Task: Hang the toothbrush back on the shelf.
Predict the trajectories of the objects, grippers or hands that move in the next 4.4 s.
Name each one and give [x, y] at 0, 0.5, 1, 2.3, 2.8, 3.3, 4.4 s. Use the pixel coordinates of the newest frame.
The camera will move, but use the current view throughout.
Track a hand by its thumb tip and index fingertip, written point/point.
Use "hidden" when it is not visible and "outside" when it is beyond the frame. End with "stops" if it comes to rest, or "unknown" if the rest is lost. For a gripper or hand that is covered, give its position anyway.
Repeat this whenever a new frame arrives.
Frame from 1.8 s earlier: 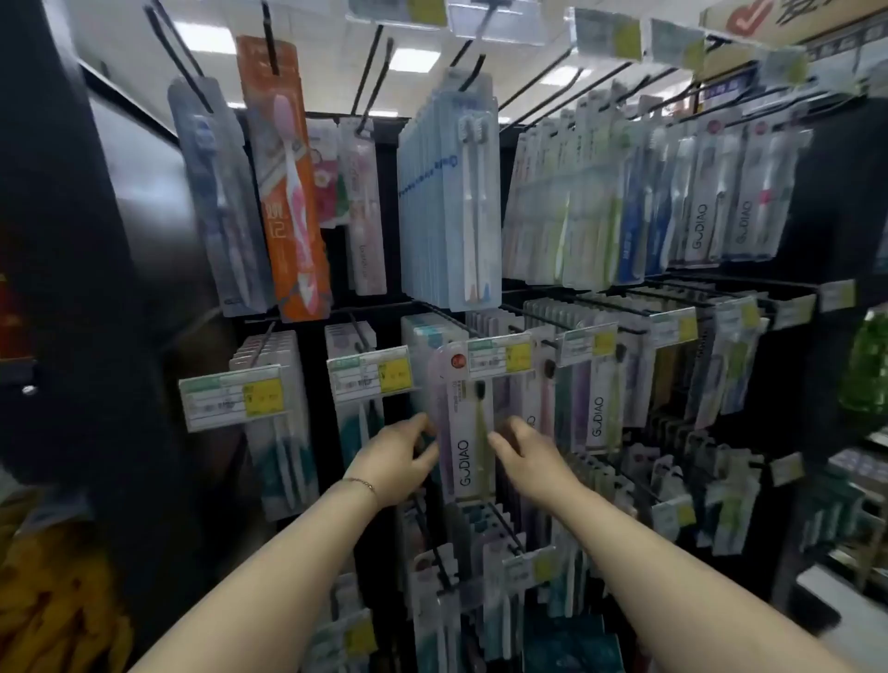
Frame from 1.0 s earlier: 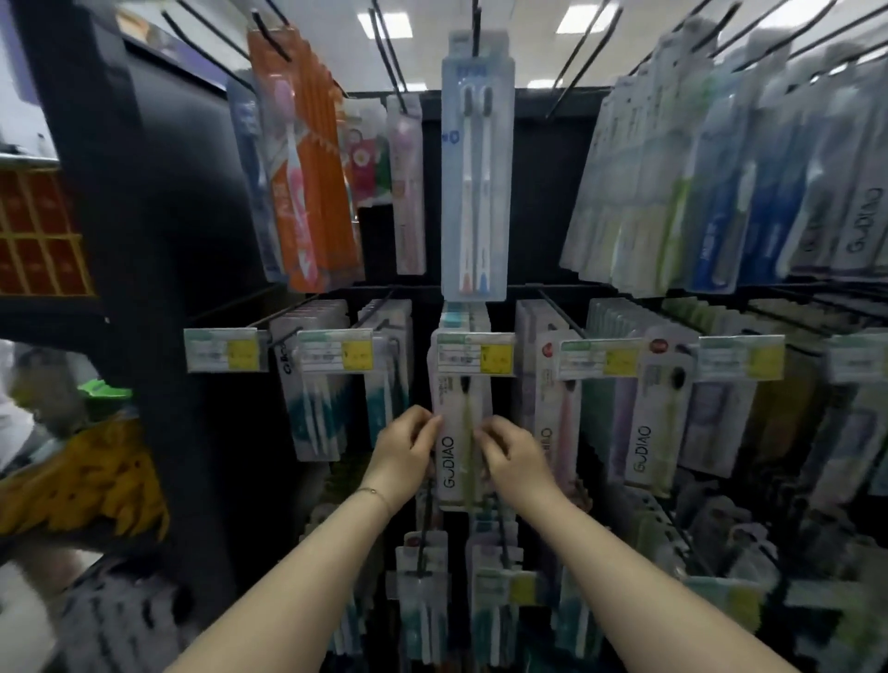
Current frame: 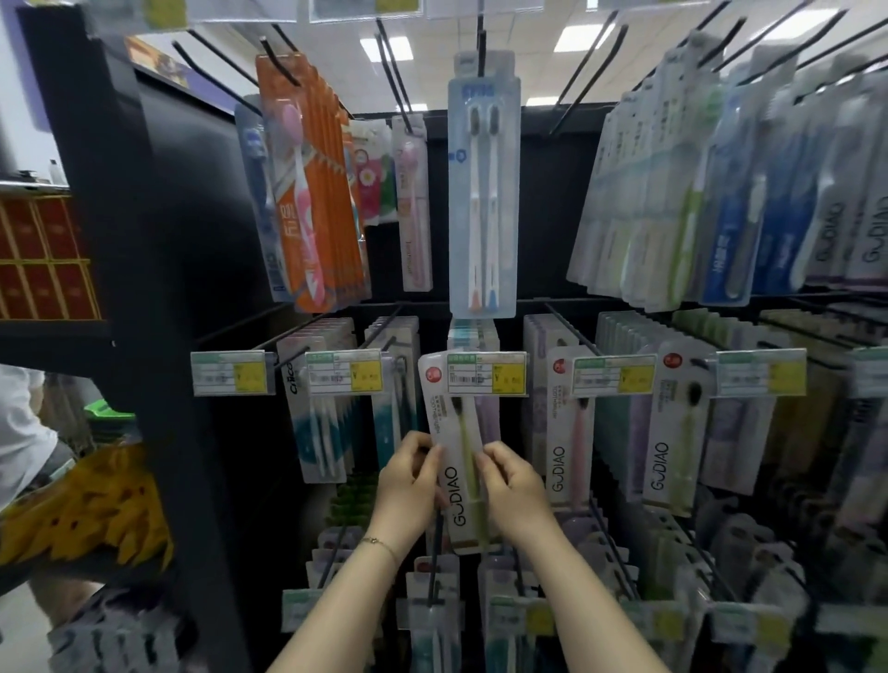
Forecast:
green GUDIAO toothbrush in white pack: [458, 451] [496, 498] [640, 513] outside outside outside outside
white toothbrush in pale pink pack with purple label: hidden hidden hidden [857, 415] [857, 415] [857, 415] [871, 430]
left hand: [438, 445]/[443, 453] [484, 504]/[479, 497] [635, 521]/[628, 511] outside outside outside [865, 403]/[854, 405]
right hand: [478, 451]/[472, 473] [519, 495]/[507, 507] [669, 509]/[657, 529] outside outside outside outside

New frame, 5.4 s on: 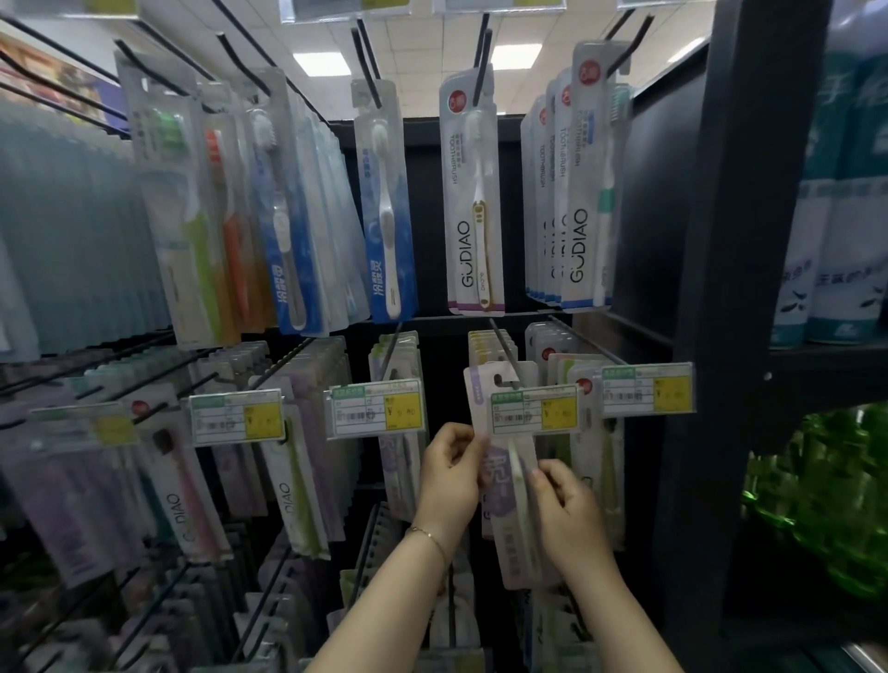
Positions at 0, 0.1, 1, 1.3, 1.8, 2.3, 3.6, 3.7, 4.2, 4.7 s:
white toothbrush in pale pink pack with purple label: [511, 475] [507, 475] [454, 541] [420, 579] [314, 602] [259, 554] [183, 529] [182, 526] [200, 506] [204, 502]
left hand: [483, 433]/[484, 440] [478, 434]/[479, 444] [439, 527]/[440, 544] [402, 564]/[409, 577] [292, 581]/[305, 593] [236, 543]/[244, 555] [157, 517]/[186, 511] [155, 514]/[186, 510] [155, 466]/[164, 457] [178, 454]/[185, 451]
right hand: [532, 465]/[517, 472] [530, 463]/[514, 471] [473, 528]/[472, 558] [438, 564]/[437, 587] [332, 581]/[328, 604] [276, 541]/[263, 561] [200, 513]/[191, 528] [200, 507]/[191, 522] [227, 484]/[218, 500] [228, 480]/[219, 496]

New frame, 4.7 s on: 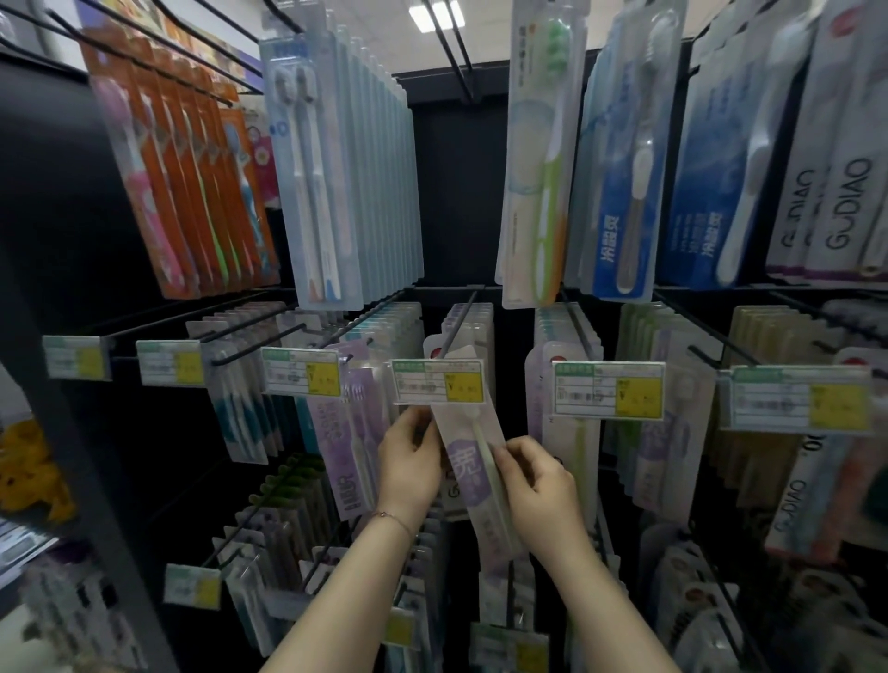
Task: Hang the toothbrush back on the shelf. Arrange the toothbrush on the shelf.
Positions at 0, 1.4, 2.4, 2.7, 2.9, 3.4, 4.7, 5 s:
white toothbrush in pale pink pack with purple label: [476, 465] [471, 460] [457, 446] stops
pink GUDIAO toothbrush in white pack: hidden [432, 422] [453, 519] [553, 550] [635, 562] [841, 561] outside outside
left hand: [440, 412]/[451, 410] [429, 409]/[439, 415] [433, 488]/[440, 510] [536, 510]/[544, 528] [620, 527]/[633, 535] [843, 541]/[850, 567] outside [829, 429]/[794, 408]
right hand: [497, 446]/[492, 461] [494, 439]/[488, 462] [471, 494]/[460, 494] [572, 520]/[560, 527] [658, 522]/[646, 530] [887, 522]/[876, 541] outside outside

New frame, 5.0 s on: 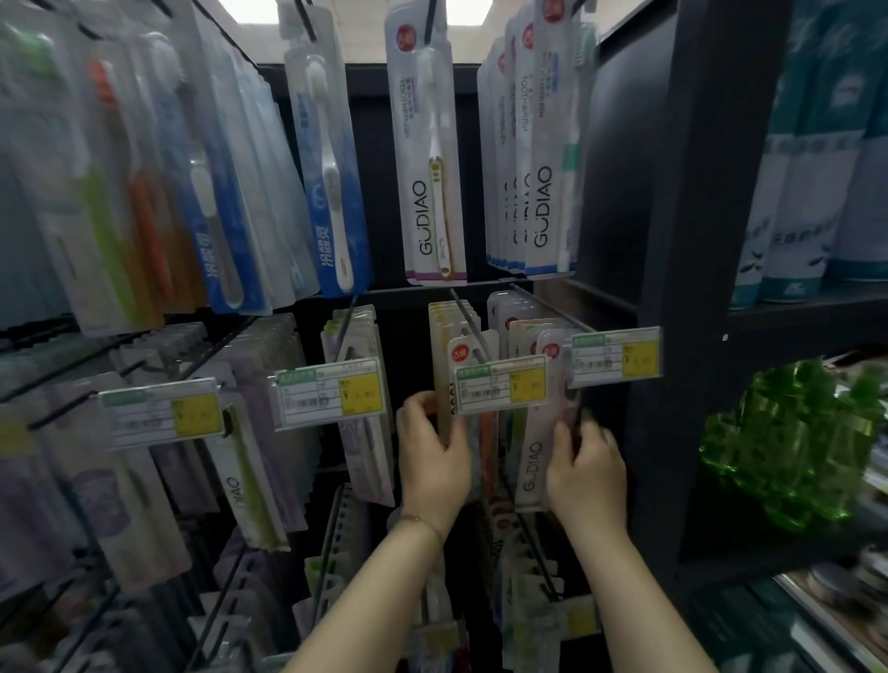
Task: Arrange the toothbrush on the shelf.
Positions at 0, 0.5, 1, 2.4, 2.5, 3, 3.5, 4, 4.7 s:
white toothbrush in green and white pack: [530, 635] [530, 635] [530, 635] [530, 635] [530, 635] [530, 635] [538, 629] [527, 663] outside
left hand: [463, 404]/[444, 391] [451, 398]/[467, 400] [450, 395]/[464, 394] [509, 643]/[501, 638] [510, 671]/[500, 663] [512, 670]/[500, 626] [513, 621]/[516, 621] [502, 645]/[509, 633] outside
right hand: [564, 419]/[563, 419] [558, 445]/[577, 427] [559, 451]/[567, 439] [531, 634]/[535, 633] [535, 655]/[540, 653] [544, 662]/[553, 639] [569, 649]/[552, 637] [538, 636]/[525, 637] outside

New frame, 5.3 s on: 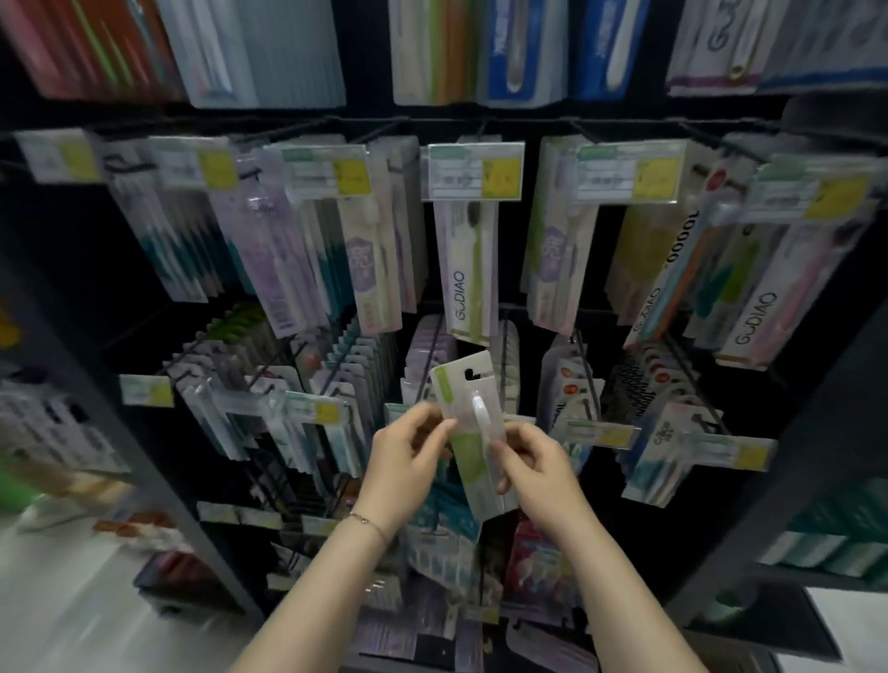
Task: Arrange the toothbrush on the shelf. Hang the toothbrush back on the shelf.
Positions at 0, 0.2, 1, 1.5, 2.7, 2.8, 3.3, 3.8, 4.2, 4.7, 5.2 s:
white toothbrush in green and white pack: [476, 436] [454, 403] [512, 297] [565, 257] [595, 276] [592, 274] [589, 272] [584, 270] [580, 260] [563, 259] [563, 259]
white toothbrush in pale pink pack with purple label: [561, 250] [561, 250] [561, 250] hidden [555, 255] [554, 256] [554, 252] [541, 270] [522, 294] [493, 308] [450, 321]
left hand: [452, 418]/[452, 434] [439, 384]/[443, 396] [504, 333]/[509, 307] [544, 314]/[556, 261] [561, 238]/[558, 247] [554, 239]/[552, 251] [556, 240]/[563, 246] [540, 261]/[537, 283] [516, 287]/[507, 311] [482, 302]/[488, 310] [439, 320]/[447, 323]
right hand: [492, 435]/[482, 430] [490, 423]/[477, 426] [545, 331]/[530, 338] [599, 280]/[584, 288] [613, 278]/[600, 281] [613, 280]/[602, 281] [609, 282]/[597, 285] [608, 282]/[594, 286] [601, 276]/[588, 285] [589, 297]/[595, 289] [524, 327]/[515, 332]

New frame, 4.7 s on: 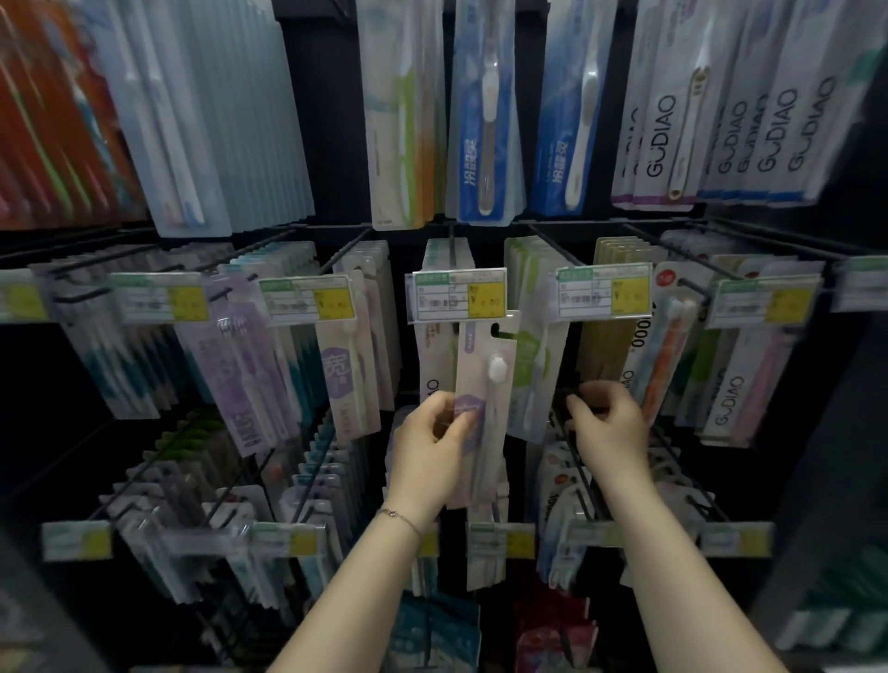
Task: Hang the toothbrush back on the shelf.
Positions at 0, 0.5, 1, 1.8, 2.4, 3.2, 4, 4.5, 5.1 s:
white toothbrush in pale pink pack with purple label: [481, 411] [438, 439] [392, 477] [349, 428] [333, 409] [312, 413] [316, 408] [305, 413] [326, 385]
green GUDIAO toothbrush in white pack: [438, 354] [438, 354] [438, 354] [438, 354] [438, 359] [446, 357] [415, 362] [395, 389] [412, 405]
left hand: [471, 406]/[477, 414] [431, 434]/[440, 438] [393, 469]/[402, 468] [353, 425]/[361, 431] [340, 412]/[353, 403] [320, 412]/[331, 414] [327, 409]/[336, 411] [312, 407]/[317, 418] [329, 372]/[340, 363]
right hand: [573, 389]/[577, 380] [517, 430]/[509, 438] [438, 472]/[420, 484] [471, 381]/[483, 376] [413, 385]/[467, 364] [427, 391]/[479, 361] [404, 392]/[449, 333] [402, 386]/[426, 352] [426, 406]/[429, 387]

